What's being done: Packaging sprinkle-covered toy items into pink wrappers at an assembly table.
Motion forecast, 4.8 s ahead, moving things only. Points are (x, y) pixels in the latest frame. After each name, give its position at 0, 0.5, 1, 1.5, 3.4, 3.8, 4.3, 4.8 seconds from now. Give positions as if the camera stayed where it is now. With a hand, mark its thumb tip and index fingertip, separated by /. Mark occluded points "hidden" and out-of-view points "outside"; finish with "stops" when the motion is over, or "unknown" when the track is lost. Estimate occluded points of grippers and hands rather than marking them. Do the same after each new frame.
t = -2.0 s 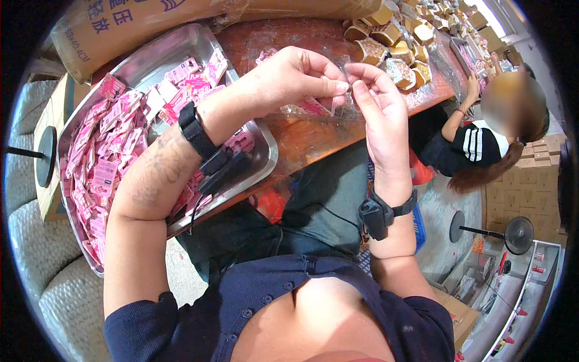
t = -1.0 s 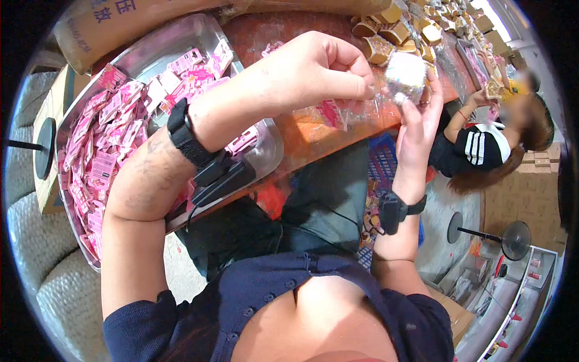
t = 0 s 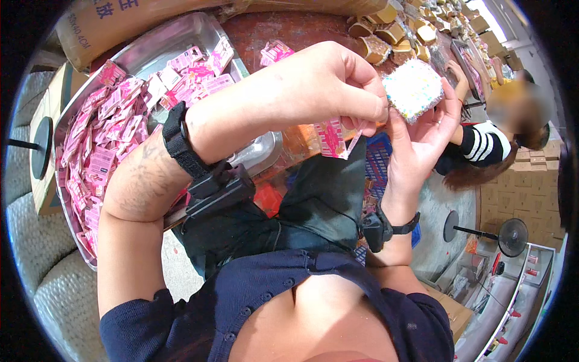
sprinkle-roofed toy house: (413, 90) (419, 91) (428, 96) (433, 99) hidden hidden hidden hidden
pink card tag: (276, 52) (276, 52) (276, 52) (276, 52) (311, 77) (343, 82) (352, 83) (343, 103)
left hand: (387, 117)/(378, 119) (391, 109)/(383, 121) (398, 103)/(392, 117) (398, 108)/(392, 116) (345, 40)/(340, 24) (367, 56)/(369, 28) (361, 49)/(362, 46) (355, 47)/(367, 59)
right hand: (385, 106)/(447, 81) (388, 108)/(453, 81) (396, 112)/(469, 92) (397, 113)/(474, 102) (392, 54)/(387, 53) (377, 53)/(370, 51) (399, 54)/(397, 51) (374, 70)/(385, 72)

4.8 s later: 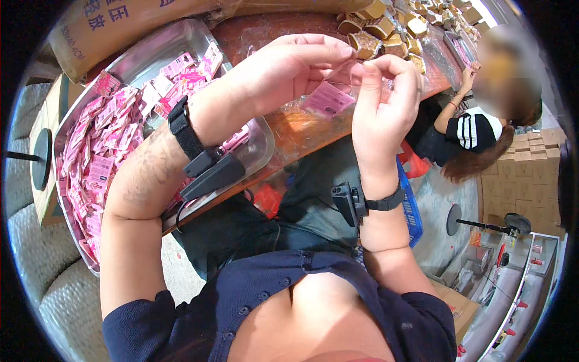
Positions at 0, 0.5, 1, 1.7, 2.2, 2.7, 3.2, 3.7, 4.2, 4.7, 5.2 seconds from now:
sprinkle-roofed toy house: (365, 44) (365, 44) (365, 44) (392, 40) (410, 73) (418, 76) (425, 81) (429, 85) (438, 94) (435, 94) (439, 104)
pink card tag: (327, 100) (310, 99) (307, 97) (312, 85) (320, 140) (318, 141) hidden hidden hidden (309, 156) hidden
left hand: (340, 44)/(353, 54) (344, 62)/(343, 66) (342, 64)/(341, 71) (342, 55)/(342, 62) (386, 99)/(380, 109) (384, 100)/(378, 109) (387, 98)/(384, 110) (389, 97)/(384, 111) (387, 89)/(385, 104) (378, 102)/(378, 110) (383, 99)/(378, 109)
right hand: (360, 65)/(371, 66) (345, 78)/(355, 53) (346, 56)/(343, 59) (391, 42)/(395, 30) (451, 77)/(402, 41) (462, 85)/(416, 45) (467, 91)/(417, 47) (474, 102)/(422, 49) (483, 116)/(443, 58) (481, 122)/(436, 62) (481, 126)/(445, 67)

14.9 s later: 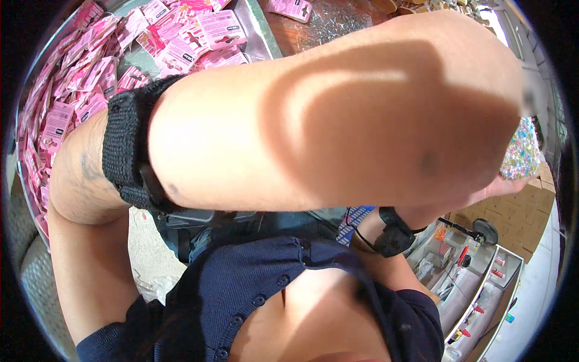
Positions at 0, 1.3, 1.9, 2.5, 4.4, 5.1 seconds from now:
sprinkle-roofed toy house: (519, 149) (497, 132) (471, 111) (461, 111) hidden hidden
pink card tag: hidden (388, 153) (383, 120) (373, 117) hidden hidden
pink card tag: (289, 8) (289, 8) (289, 8) (289, 8) (286, 15) outside
right hand: (533, 165)/(519, 97) (521, 152)/(501, 90) (493, 132)/(466, 77) (486, 125)/(442, 76) (371, 48)/(371, 38) (418, 52)/(416, 41)

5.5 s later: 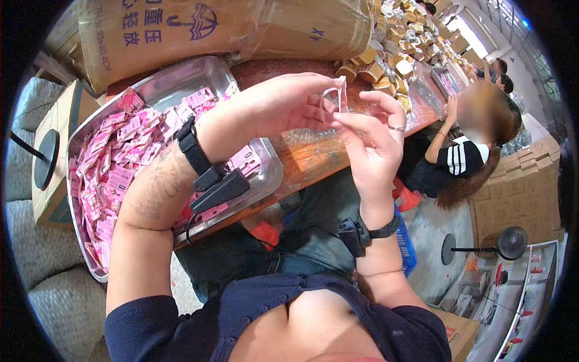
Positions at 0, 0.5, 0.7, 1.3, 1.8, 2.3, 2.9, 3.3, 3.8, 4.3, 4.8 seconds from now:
sprinkle-roofed toy house: (404, 102) (404, 102) (404, 102) (404, 102) (404, 102) (404, 102) (404, 102) (394, 113) (411, 120) (417, 134) (430, 152)
pink card tag: (342, 97) (334, 114) (346, 120) (325, 107) (323, 142) (330, 148) (330, 156) (330, 144) (341, 149) hidden hidden
left hand: (342, 79)/(342, 97) (338, 86)/(343, 92) (348, 94)/(354, 93) (336, 84)/(338, 91) (353, 115)/(344, 120) (355, 127)/(354, 130) (350, 129)/(349, 135) (351, 124)/(347, 128) (369, 135)/(363, 131) (389, 156)/(383, 152) (388, 173)/(382, 166)
right hand: (339, 124)/(344, 114) (367, 102)/(365, 99) (372, 98)/(371, 98) (336, 115)/(343, 98) (352, 127)/(353, 109) (364, 115)/(363, 118) (400, 93)/(396, 92) (385, 113)/(403, 105) (438, 137)/(404, 109) (453, 151)/(400, 123) (462, 171)/(417, 127)

